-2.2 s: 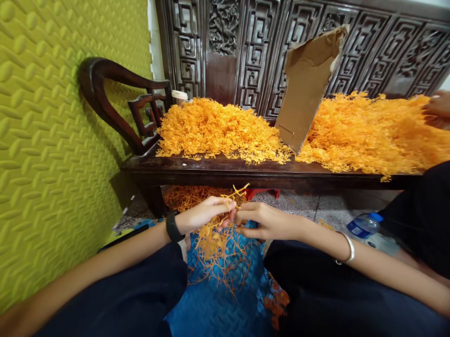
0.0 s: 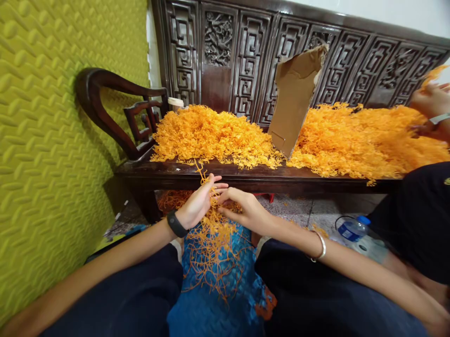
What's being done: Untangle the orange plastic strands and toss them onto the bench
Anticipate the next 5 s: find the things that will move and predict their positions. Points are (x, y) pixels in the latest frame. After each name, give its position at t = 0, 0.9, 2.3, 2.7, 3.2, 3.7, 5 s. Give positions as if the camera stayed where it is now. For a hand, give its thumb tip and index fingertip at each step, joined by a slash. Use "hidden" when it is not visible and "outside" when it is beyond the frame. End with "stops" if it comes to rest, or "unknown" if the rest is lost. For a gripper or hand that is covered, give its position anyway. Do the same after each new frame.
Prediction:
branched orange plastic strand bunch: (210, 211) (204, 221) (192, 227) (220, 215) (218, 206) (221, 200) (200, 192)
small orange plastic sprig: hidden (226, 195) (259, 186) hidden hidden hidden hidden
left hand: (214, 174)/(225, 178) (219, 183)/(223, 195) (215, 197)/(214, 213) (214, 182)/(230, 186) (195, 171)/(220, 168) (195, 170)/(209, 178) (213, 189)/(217, 195)
right hand: (221, 212)/(219, 208) (229, 197)/(229, 191) (262, 188)/(258, 182) (251, 163)/(256, 145) (229, 189)/(231, 175) (232, 194)/(233, 194) (238, 224)/(223, 232)

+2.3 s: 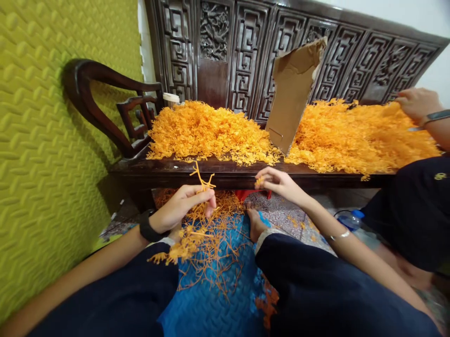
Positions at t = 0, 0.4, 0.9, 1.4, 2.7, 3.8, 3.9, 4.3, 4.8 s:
branched orange plastic strand bunch: (193, 225) (221, 212) (218, 203) (221, 197) (200, 189) (220, 211) (223, 212) (189, 177) (203, 175)
left hand: (216, 194)/(215, 210) (215, 179)/(230, 182) (194, 168)/(220, 165) (194, 167)/(208, 175) (213, 186)/(217, 192) (223, 231)/(211, 247) (225, 234)/(212, 250) (202, 190)/(199, 206) (218, 185)/(217, 199)
right hand: (262, 184)/(258, 178) (250, 159)/(255, 141) (229, 185)/(231, 172) (232, 190)/(233, 190) (240, 221)/(225, 229) (247, 239)/(253, 246) (253, 242)/(257, 250) (275, 191)/(271, 189) (255, 151)/(253, 147)

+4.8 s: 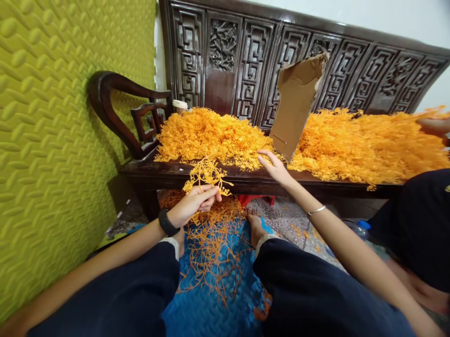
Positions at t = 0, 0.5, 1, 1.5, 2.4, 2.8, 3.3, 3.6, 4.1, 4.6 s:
branched orange plastic strand bunch: (207, 178) (209, 179) (223, 193) (235, 206) (244, 213) (215, 190) (223, 196) (222, 204) (222, 227) (224, 230)
left hand: (221, 188)/(219, 201) (224, 191)/(219, 205) (223, 204)/(216, 219) (230, 220)/(218, 231) (227, 220)/(212, 231) (222, 204)/(208, 217) (221, 206)/(208, 226) (220, 213)/(203, 232) (222, 229)/(197, 245) (223, 231)/(198, 246)
right hand: (257, 157)/(255, 153) (232, 192)/(223, 204) (246, 209)/(253, 222) (259, 231)/(266, 244) (271, 238)/(283, 253) (268, 208)/(259, 208) (269, 148)/(269, 137) (251, 156)/(246, 152) (248, 218)/(244, 226) (254, 216)/(253, 221)

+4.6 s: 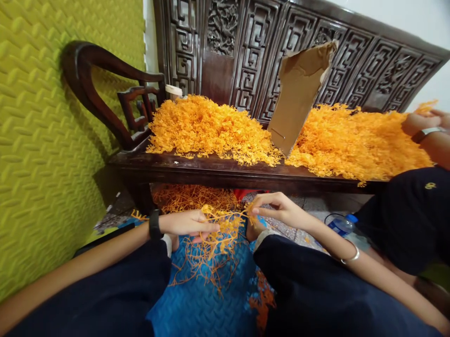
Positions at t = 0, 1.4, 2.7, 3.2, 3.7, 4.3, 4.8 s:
branched orange plastic strand bunch: (224, 227) (218, 200) (222, 210) (226, 208) (228, 214) (216, 209) (215, 238)
small orange plastic sprig: hidden hidden (256, 189) (260, 190) (264, 190) (280, 143) hidden
left hand: (222, 229)/(196, 244) (213, 197)/(196, 221) (217, 207)/(194, 227) (225, 209)/(202, 225) (224, 214)/(200, 229) (214, 206)/(190, 226) (218, 233)/(190, 242)
right hand: (254, 213)/(252, 218) (276, 143)/(274, 138) (252, 186)/(254, 190) (256, 184)/(260, 188) (267, 182)/(271, 187) (279, 145)/(279, 144) (213, 203)/(208, 206)

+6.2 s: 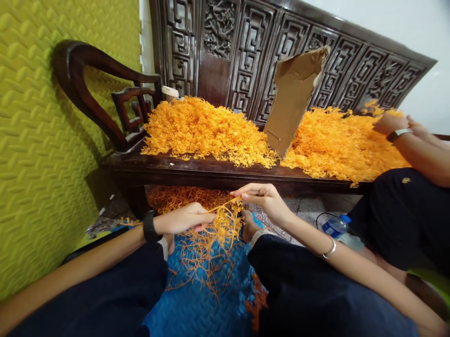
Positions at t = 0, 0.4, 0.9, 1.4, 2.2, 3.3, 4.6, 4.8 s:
branched orange plastic strand bunch: (225, 223) (227, 220) (211, 221) (214, 209) (208, 217) (221, 215) (212, 198) (211, 199)
small orange plastic sprig: (238, 199) (243, 196) (287, 173) (258, 158) hidden hidden hidden hidden
left hand: (219, 216)/(197, 231) (220, 214)/(198, 230) (211, 215)/(186, 234) (210, 207)/(189, 228) (207, 215)/(184, 233) (218, 216)/(195, 232) (209, 193)/(196, 215) (206, 189)/(194, 215)
right hand: (240, 197)/(235, 196) (244, 194)/(241, 192) (287, 170)/(285, 165) (264, 156)/(259, 151) (214, 164)/(208, 185) (252, 185)/(246, 196) (245, 141)/(248, 140) (247, 145)/(244, 141)

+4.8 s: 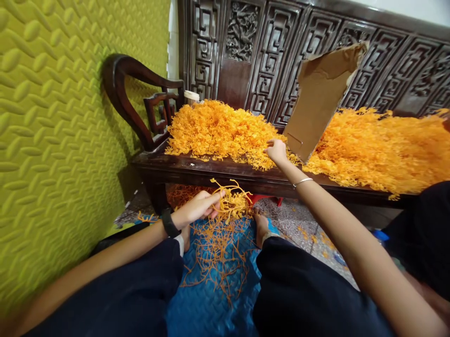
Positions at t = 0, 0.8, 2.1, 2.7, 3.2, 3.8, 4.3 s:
branched orange plastic strand bunch: (232, 200) (220, 187) (238, 252) (251, 255) (247, 199) stops
left hand: (227, 190)/(214, 215) (214, 180)/(208, 213) (239, 239)/(205, 249) (248, 236)/(213, 247) (240, 189)/(223, 220) stops
right hand: (267, 147)/(264, 143) (247, 196)/(225, 190) (288, 246)/(295, 259) (330, 235)/(361, 253) (309, 173)/(295, 172) (260, 151)/(261, 141) (264, 152)/(264, 141)

